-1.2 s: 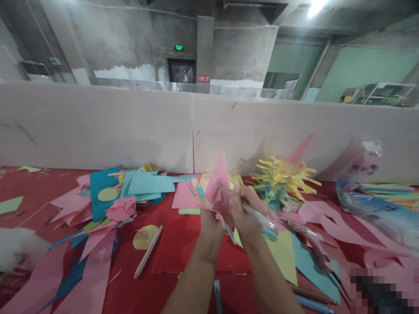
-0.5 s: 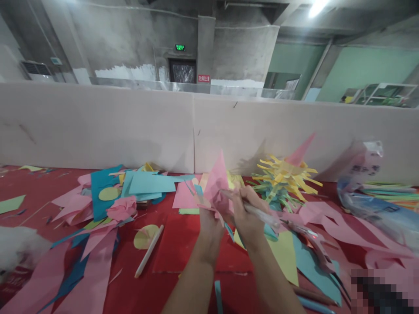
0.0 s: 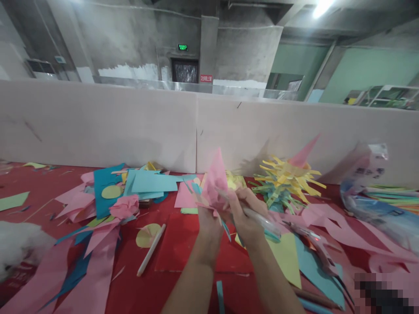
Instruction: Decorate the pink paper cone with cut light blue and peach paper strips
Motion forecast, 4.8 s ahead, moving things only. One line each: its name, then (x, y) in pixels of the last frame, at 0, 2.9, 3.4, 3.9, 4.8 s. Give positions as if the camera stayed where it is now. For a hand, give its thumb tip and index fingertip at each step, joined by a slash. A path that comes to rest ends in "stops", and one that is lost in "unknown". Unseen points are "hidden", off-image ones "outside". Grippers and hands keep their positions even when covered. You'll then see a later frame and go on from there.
pink paper cone with blue and peach strips: hidden hidden hidden (244, 234) (217, 242)
silver pen-shaped tool: (255, 216) (280, 210) hidden hidden hidden
right hand: (230, 194)/(233, 208) (259, 190)/(258, 191) (273, 223)/(262, 213) (261, 221)/(254, 212) (229, 234)/(225, 218)

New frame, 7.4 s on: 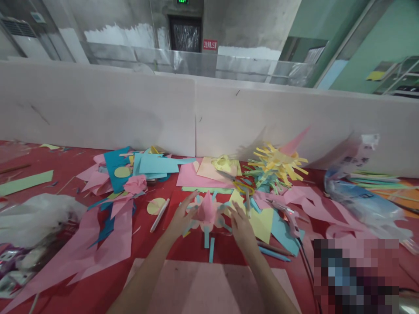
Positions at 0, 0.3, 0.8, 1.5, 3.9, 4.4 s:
pink paper cone with blue and peach strips: (208, 210) (210, 209) (200, 196) stops
yellow paper sheet: (257, 221) (257, 221) (257, 221) (257, 221) (238, 168) (223, 164)
left hand: (196, 207)/(198, 193) (209, 213)/(207, 191) (204, 199)/(195, 182) (250, 232)/(256, 229) (186, 166)/(188, 164) (205, 178)/(206, 174)
right hand: (233, 216)/(226, 207) (249, 210)/(252, 204) (251, 209)/(250, 196) (284, 222)/(282, 215) (244, 167)/(245, 172) (228, 175)/(231, 172)

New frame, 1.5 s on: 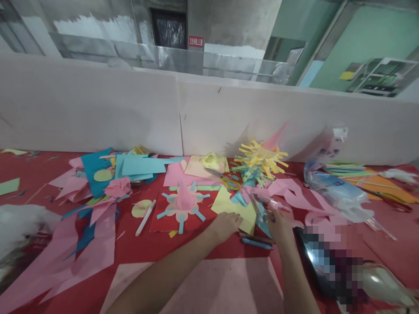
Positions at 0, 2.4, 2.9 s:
yellow paper sheet: (232, 208) (223, 164) (210, 161)
left hand: (237, 226)/(242, 222) (171, 165)/(173, 163) (192, 177)/(194, 172)
right hand: (268, 213)/(266, 207) (229, 163)/(230, 168) (215, 172)/(218, 169)

